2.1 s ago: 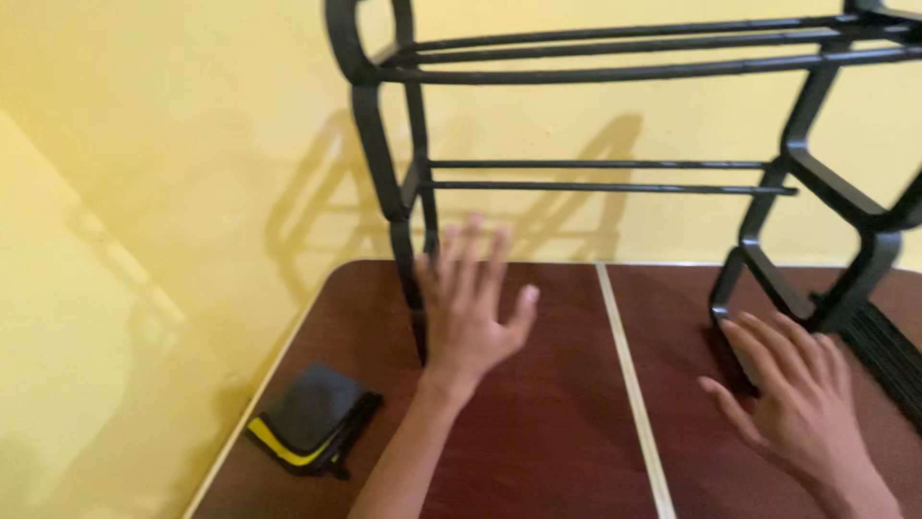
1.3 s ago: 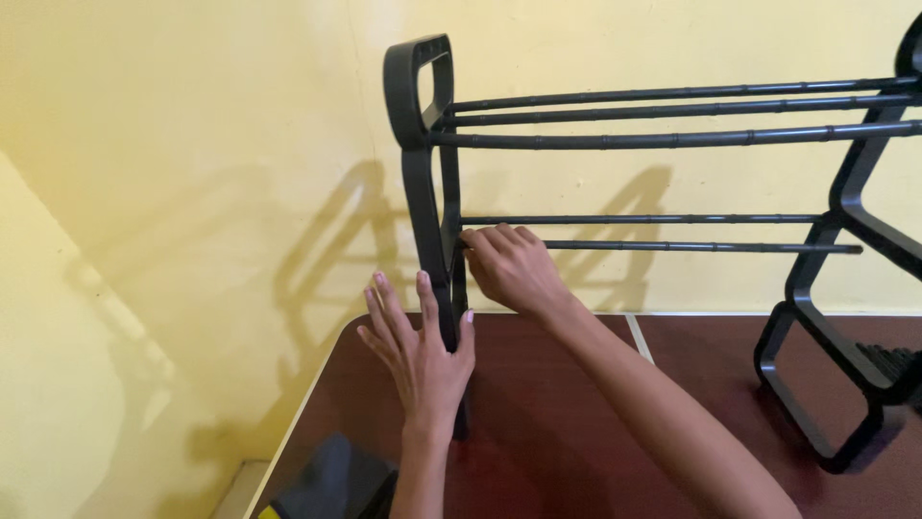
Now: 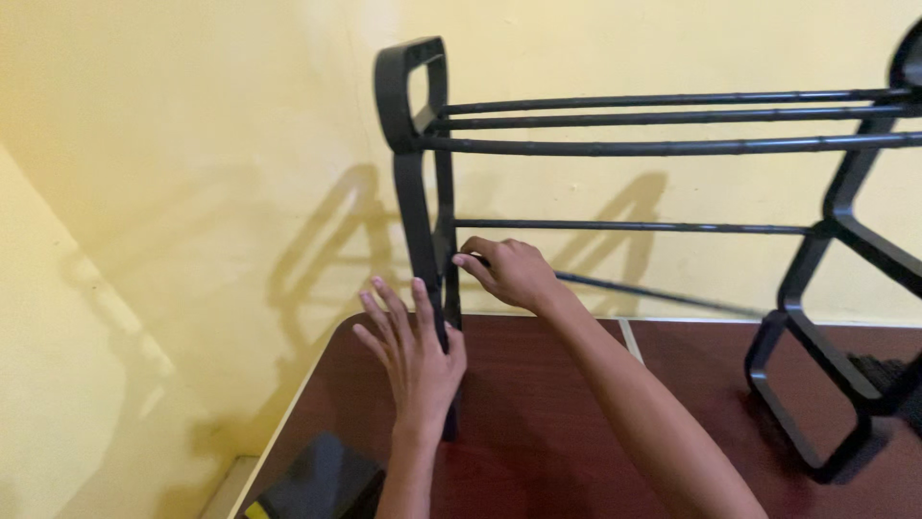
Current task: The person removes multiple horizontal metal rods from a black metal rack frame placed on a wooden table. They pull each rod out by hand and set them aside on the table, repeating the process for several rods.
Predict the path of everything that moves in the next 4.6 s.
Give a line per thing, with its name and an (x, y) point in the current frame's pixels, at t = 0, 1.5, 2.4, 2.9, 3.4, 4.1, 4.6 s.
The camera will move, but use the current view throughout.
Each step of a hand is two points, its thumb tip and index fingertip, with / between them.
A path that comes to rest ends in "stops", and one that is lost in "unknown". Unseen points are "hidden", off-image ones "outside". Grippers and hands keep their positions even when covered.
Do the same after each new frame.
thin black metal rod: (612, 285) (719, 446) outside outside outside outside outside
left hand: (447, 325)/(414, 276) (492, 364)/(438, 298) outside/(734, 440) outside/(858, 512) outside/(823, 491) outside/(829, 492) outside/(834, 494)
right hand: (454, 258)/(466, 256) (584, 515)/(609, 389) outside outside (907, 461)/(885, 434) outside outside

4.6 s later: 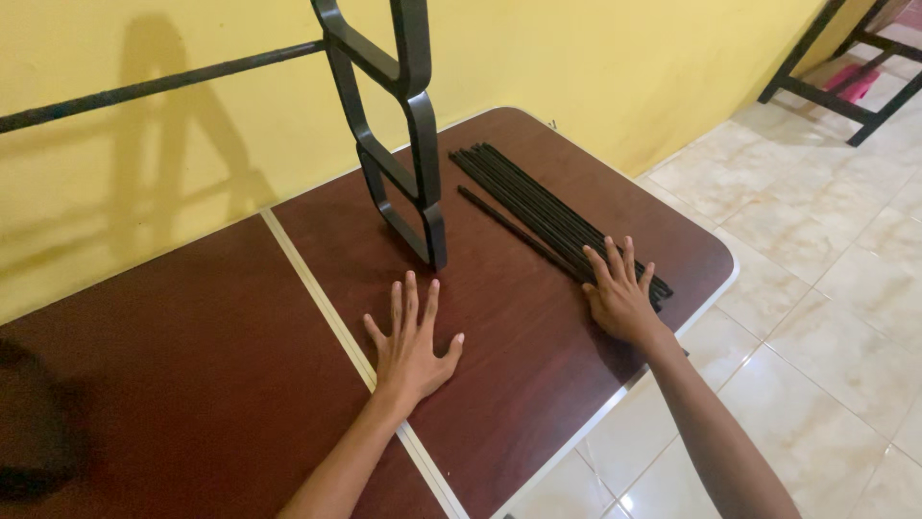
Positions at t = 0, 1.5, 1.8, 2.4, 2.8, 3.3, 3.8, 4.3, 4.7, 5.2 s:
thin black metal rod: (161, 84) (161, 84) (161, 84) (161, 84) (161, 84) (161, 84) (161, 84) (76, 97) (90, 89) (99, 130)
left hand: (461, 340)/(434, 279) (464, 343)/(438, 283) (464, 345)/(439, 285) (465, 347)/(440, 286) (439, 327)/(407, 260) (31, 334)/outside outside outside outside outside
right hand: (587, 286)/(591, 248) (548, 244)/(543, 216) (542, 241)/(542, 211) (533, 238)/(553, 198) (533, 233)/(558, 186) (428, 245)/(427, 200) outside outside outside outside

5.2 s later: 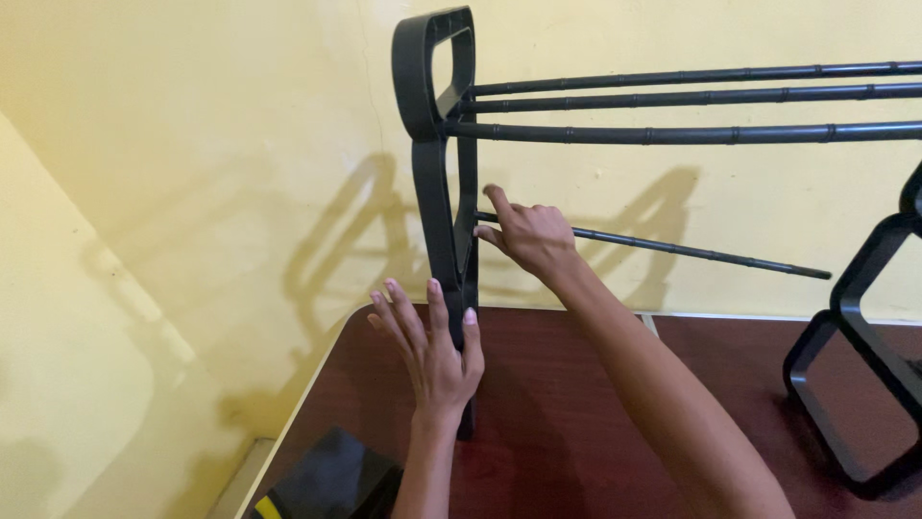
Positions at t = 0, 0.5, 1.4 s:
thin black metal rod: (648, 244) (653, 250) (636, 298)
right hand: (474, 235)/(493, 192) (476, 231)/(467, 201) (481, 330)/(510, 239)

